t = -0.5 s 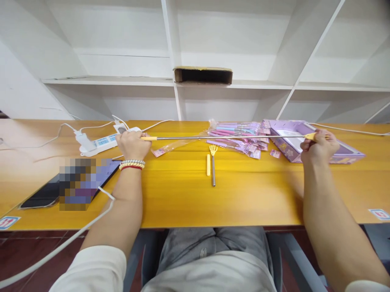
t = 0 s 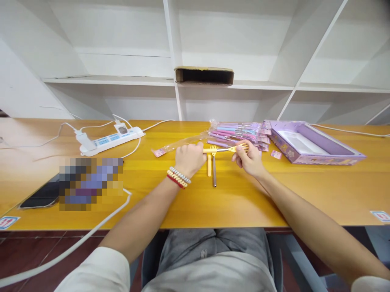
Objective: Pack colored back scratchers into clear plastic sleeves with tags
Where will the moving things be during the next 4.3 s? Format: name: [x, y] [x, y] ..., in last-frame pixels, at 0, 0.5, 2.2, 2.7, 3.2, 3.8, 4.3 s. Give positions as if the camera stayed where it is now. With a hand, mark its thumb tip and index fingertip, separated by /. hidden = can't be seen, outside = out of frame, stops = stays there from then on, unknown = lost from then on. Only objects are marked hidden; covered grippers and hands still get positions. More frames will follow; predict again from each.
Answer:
yellow telescopic back scratcher: [223, 150] [227, 151] [238, 149] [236, 151] [240, 147] [241, 152] [245, 148]
left hand: [203, 152]/[199, 152] [211, 157]/[212, 154] [230, 157]/[222, 152] [234, 166]/[221, 156] [237, 164]/[223, 156] [233, 163]/[222, 158] [236, 161]/[217, 160]
right hand: [237, 147]/[236, 147] [240, 146]/[240, 144] [227, 142]/[228, 154] [222, 148]/[225, 156] [224, 144]/[231, 155] [222, 148]/[227, 163] [227, 143]/[238, 155]

